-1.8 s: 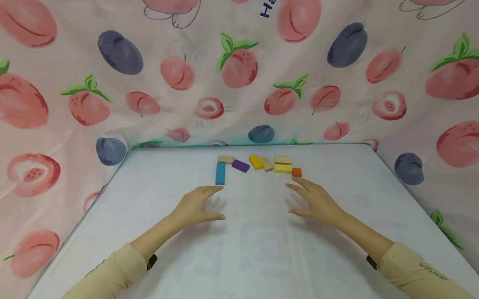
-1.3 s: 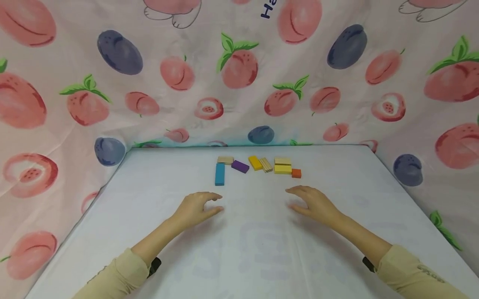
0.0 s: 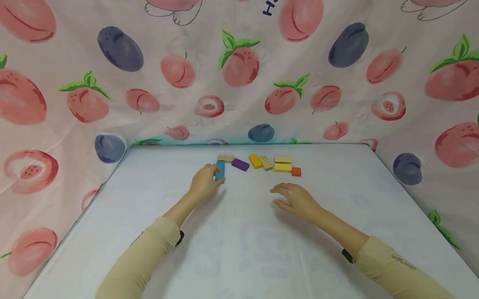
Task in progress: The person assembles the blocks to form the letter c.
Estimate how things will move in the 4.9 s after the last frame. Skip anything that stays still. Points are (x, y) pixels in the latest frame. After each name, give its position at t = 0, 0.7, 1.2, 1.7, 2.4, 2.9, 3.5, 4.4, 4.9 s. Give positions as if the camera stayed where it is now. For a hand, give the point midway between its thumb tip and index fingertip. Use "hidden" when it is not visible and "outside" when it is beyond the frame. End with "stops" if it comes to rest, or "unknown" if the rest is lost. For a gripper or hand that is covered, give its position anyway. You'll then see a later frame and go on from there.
long blue block: (220, 172) (220, 172) (220, 172) (220, 173) (221, 172) (220, 172) (221, 173) (223, 177) (225, 185)
left hand: (224, 176) (221, 167) (221, 166) (222, 170) (222, 170) (221, 170) (222, 168) (224, 173) (227, 180)
right hand: (274, 197) (263, 195) (254, 187) (251, 176) (247, 165) (244, 162) (245, 165) (249, 167) (250, 169)

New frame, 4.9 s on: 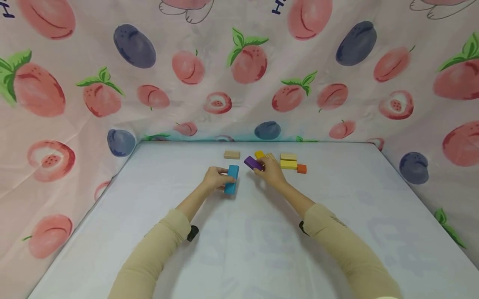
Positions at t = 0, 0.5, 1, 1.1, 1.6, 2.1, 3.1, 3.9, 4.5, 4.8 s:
long blue block: (232, 179) (234, 188) (232, 193) (233, 194) (234, 199) stops
purple block: (253, 164) (254, 170) (255, 190) (257, 192) (256, 205) (254, 209) (245, 217) (242, 222) stops
left hand: (234, 176) (233, 184) (231, 189) (232, 190) stops
right hand: (256, 165) (255, 171) (258, 192) (259, 194) (258, 208) (257, 211) (248, 219) (243, 223) stops

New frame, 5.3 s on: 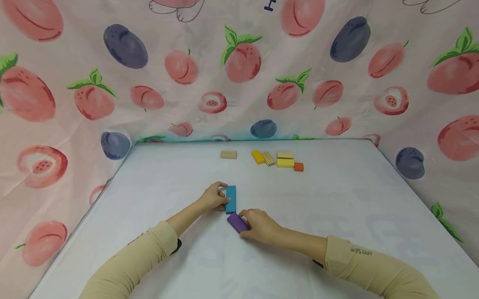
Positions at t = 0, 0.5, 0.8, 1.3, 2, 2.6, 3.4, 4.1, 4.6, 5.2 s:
right hand: (241, 226) (241, 225) (241, 226) (241, 226) (259, 200) (275, 182) (281, 175) (285, 169) (284, 162) (272, 157)

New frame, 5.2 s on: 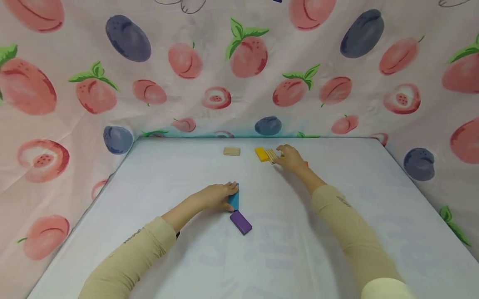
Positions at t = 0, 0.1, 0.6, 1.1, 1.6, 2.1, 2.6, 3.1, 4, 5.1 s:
striped wooden block: (272, 155) (272, 155) (270, 154) (269, 155) (269, 153) (268, 153) (262, 159) (254, 164) (244, 177) (246, 167)
right hand: (276, 155) (275, 154) (271, 156) (272, 157) (272, 153) (272, 153) (266, 158) (258, 166) (247, 177) (251, 164)

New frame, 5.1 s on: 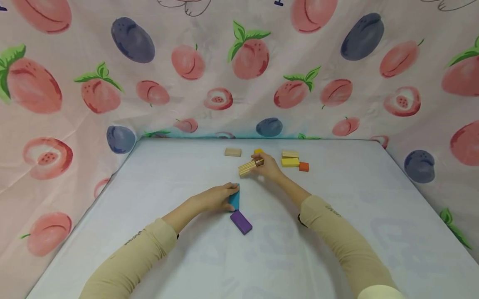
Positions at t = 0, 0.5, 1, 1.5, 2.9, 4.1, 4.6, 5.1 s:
striped wooden block: (247, 168) (244, 170) (243, 175) stops
right hand: (252, 165) (247, 164) (246, 169) (240, 175) (243, 176) (243, 175) (247, 172) (251, 173)

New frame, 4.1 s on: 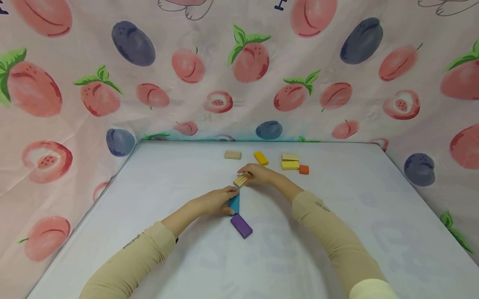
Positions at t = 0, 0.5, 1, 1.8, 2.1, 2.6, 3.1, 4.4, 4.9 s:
right hand: (243, 178) (247, 175) (251, 175) (271, 166) (281, 162) (299, 157) (298, 154) (285, 156) (289, 151)

